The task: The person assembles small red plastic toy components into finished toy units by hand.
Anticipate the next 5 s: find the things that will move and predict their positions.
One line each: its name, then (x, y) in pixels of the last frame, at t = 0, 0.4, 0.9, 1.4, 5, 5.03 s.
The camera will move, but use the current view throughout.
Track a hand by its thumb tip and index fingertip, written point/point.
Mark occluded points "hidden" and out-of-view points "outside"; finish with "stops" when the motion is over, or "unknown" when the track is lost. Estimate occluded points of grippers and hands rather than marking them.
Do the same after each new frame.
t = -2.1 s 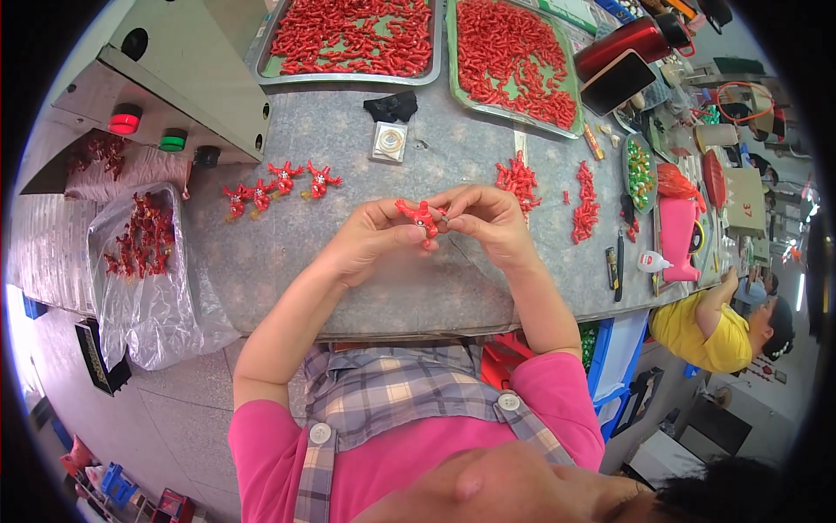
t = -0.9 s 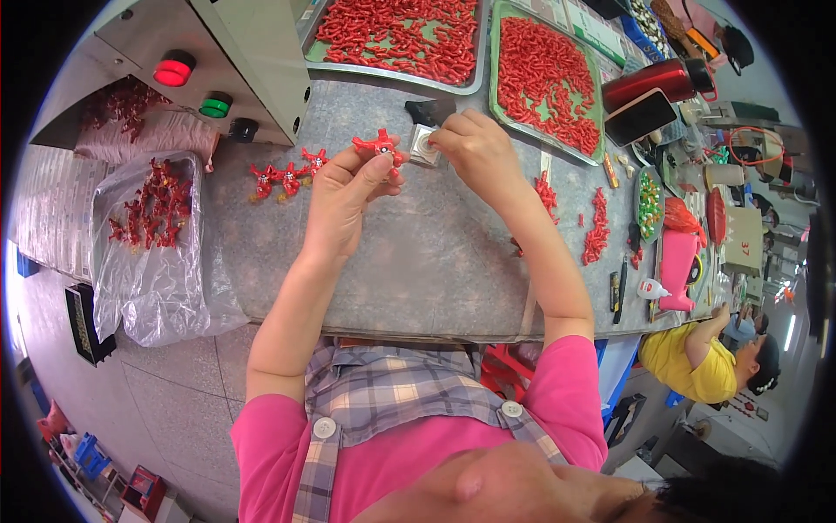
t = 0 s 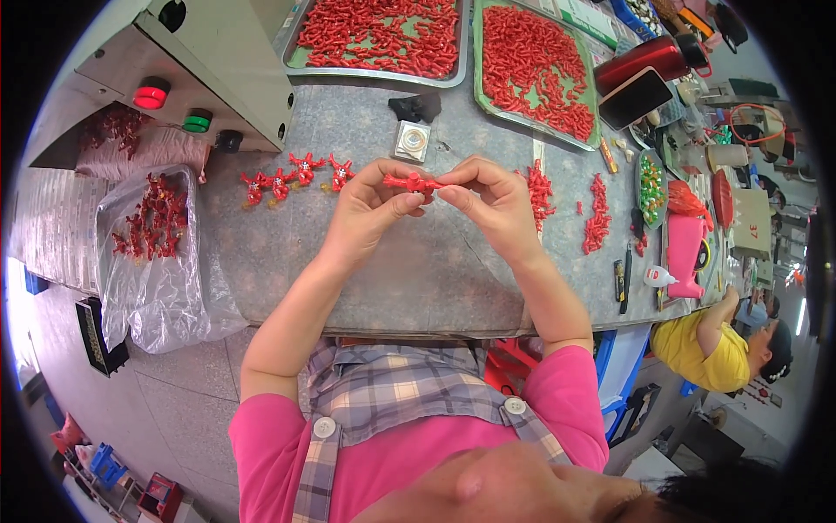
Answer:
red toy figure: (414, 184) (416, 195) (421, 206) (438, 234) (436, 227) (436, 227)
small red toy arm: (436, 186) (440, 197) (444, 214) (456, 239) (455, 232) (455, 232)
left hand: (419, 196)/(416, 174) (421, 205)/(419, 185) (425, 216)/(426, 197) (434, 241)/(440, 224) stops
right hand: (441, 191)/(440, 183) (439, 204)/(443, 190) (442, 222)/(447, 205) (454, 246)/(461, 232) stops

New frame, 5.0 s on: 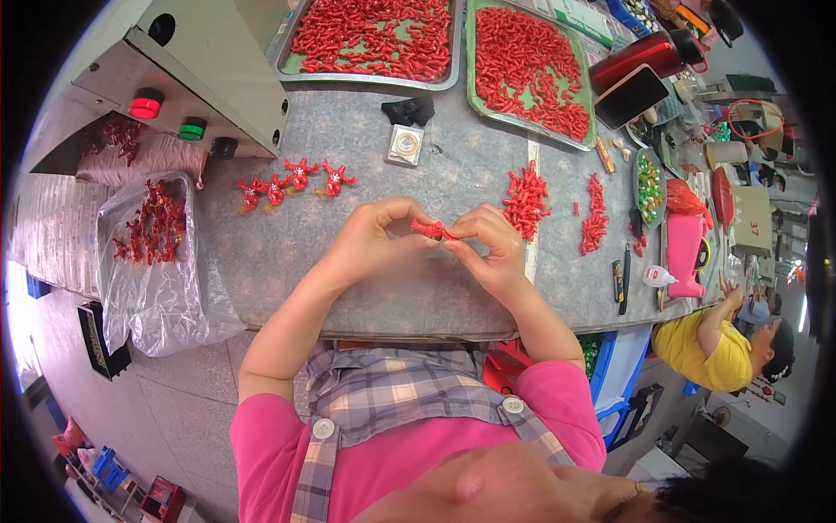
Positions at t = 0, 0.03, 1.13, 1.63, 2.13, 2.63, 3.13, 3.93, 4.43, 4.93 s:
red toy figure: (431, 230) (431, 230) (364, 187) stops
red toy figure: hidden hidden hidden hidden hidden hidden (141, 161) (435, 215) (432, 213) (425, 219)
small red toy arm: (449, 235) (449, 235) (377, 190) (378, 183) stops
small red toy arm: hidden hidden hidden hidden hidden hidden hidden (512, 172) (457, 212) (447, 220)
left hand: (429, 243)/(429, 230) (430, 242)/(430, 231) (366, 194)/(349, 169) (326, 506)/(205, 419) (270, 502)/(239, 457) (185, 108)/(182, 102) (149, 166)/(149, 163) (442, 227)/(444, 209) (428, 208)/(441, 203) (437, 226)/(437, 219)
right hand: (445, 244)/(451, 234) (445, 244)/(451, 234) (463, 209)/(467, 201) (458, 201)/(458, 196) (471, 203)/(471, 200) (462, 207)/(462, 204) (468, 212)/(470, 209) (507, 187)/(518, 186) (460, 219)/(464, 210) (452, 228)/(453, 216)

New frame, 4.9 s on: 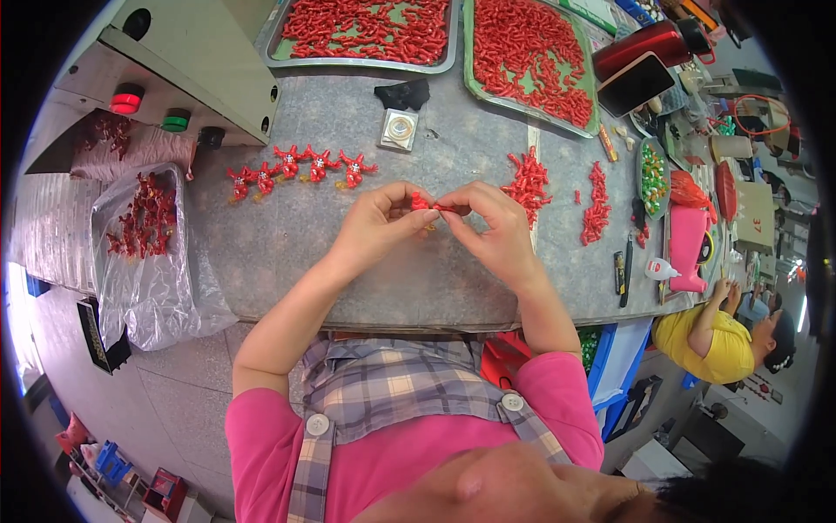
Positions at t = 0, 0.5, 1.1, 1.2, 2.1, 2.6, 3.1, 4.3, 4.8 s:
red toy figure: (421, 205) (422, 212) (409, 188) (408, 188) (430, 204) (432, 213) (434, 224) stops
small red toy arm: (443, 207) (444, 215) hidden hidden (448, 198) (448, 217) (449, 229) stops
left hand: (433, 212)/(434, 205) (429, 204)/(431, 212) (413, 179)/(425, 178) (413, 179)/(426, 178) (425, 200)/(434, 195) (429, 219)/(430, 205) (430, 233)/(431, 221) unknown
right hand: (449, 214)/(449, 203) (444, 225)/(444, 206) (414, 120)/(416, 114) (413, 120)/(417, 114) (450, 204)/(456, 193) (462, 221)/(462, 209) (457, 237)/(459, 225) (448, 243)/(453, 234) (448, 241)/(452, 232)

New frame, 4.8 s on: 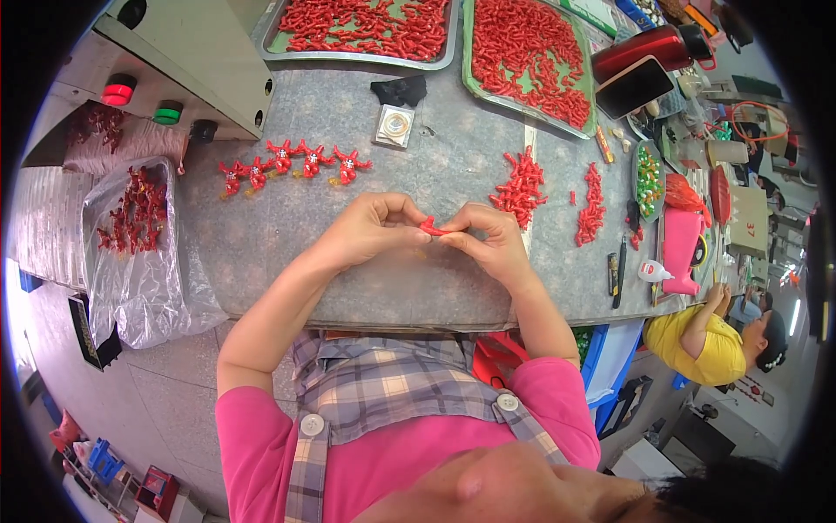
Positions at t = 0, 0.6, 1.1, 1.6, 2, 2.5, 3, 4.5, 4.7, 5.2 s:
red toy figure: (427, 228) (427, 226) (428, 226) (429, 225) (429, 225) (430, 225) (428, 224) (420, 201) stops
small red toy arm: (440, 233) (441, 231) (442, 230) (442, 231) (442, 230) (443, 230) hidden (402, 193) stops

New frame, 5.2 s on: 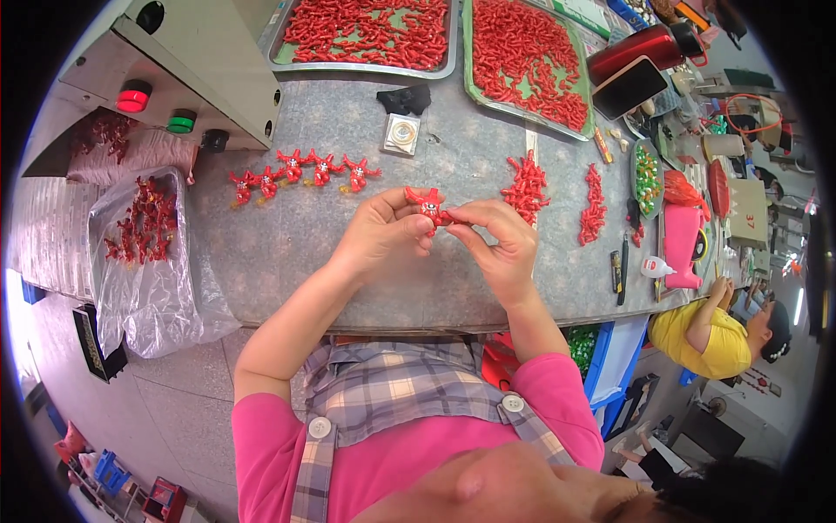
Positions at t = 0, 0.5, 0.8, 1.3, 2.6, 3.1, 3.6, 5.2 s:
red toy figure: (430, 208) (437, 215) (441, 219) (441, 220) (433, 217) (433, 217) (432, 216) (443, 232)
small red toy arm: (413, 196) (425, 204) (428, 205) (428, 206) (422, 207) (420, 206) (420, 206) (436, 220)
small red toy arm: (447, 218) (455, 210) (457, 214) (469, 207) hidden hidden hidden hidden
small red toy arm: (573, 201) (573, 201) (573, 201) (573, 201) (562, 194) (557, 194) stops
left hand: (432, 216)/(437, 193) (440, 230)/(445, 195) (440, 234)/(450, 204) (439, 234)/(453, 209) (442, 234)/(438, 195) (444, 234)/(440, 195) (443, 233)/(442, 199) (445, 256)/(439, 187)
right hand: (452, 227)/(455, 211) (463, 222)/(464, 205) (458, 222)/(459, 206) (471, 218)/(473, 200) (567, 200)/(567, 192) (563, 200)/(564, 192) (561, 200)/(563, 192) (441, 236)/(439, 217)

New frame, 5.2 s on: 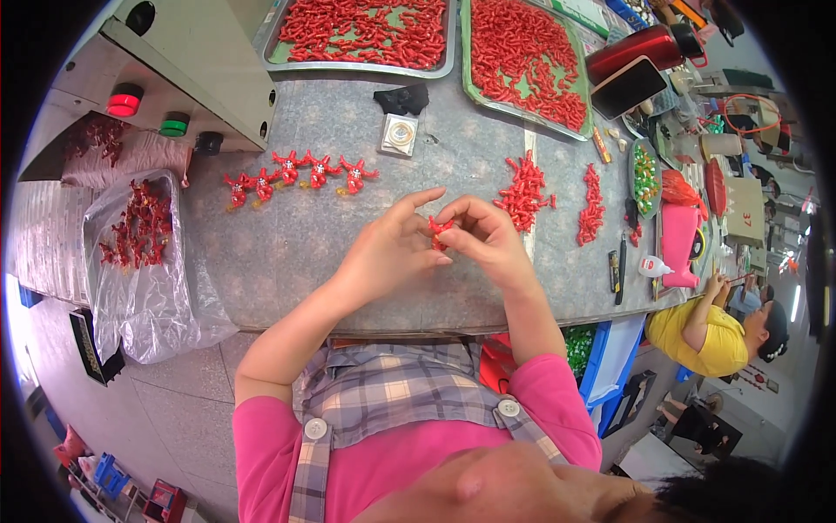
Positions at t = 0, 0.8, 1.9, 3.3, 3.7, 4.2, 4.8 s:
small red toy arm: (432, 222) (448, 219) (447, 218) (445, 211) stops
left hand: (442, 259)/(435, 188) (442, 263)/(450, 202) (448, 263)/(445, 198) (432, 223)/(443, 198) (432, 222)/(442, 198) (433, 224)/(442, 199) (411, 199)/(427, 215)
right hand: (438, 239)/(436, 219) (463, 221)/(452, 220) (457, 218)/(444, 219) (466, 219)/(456, 215) stops

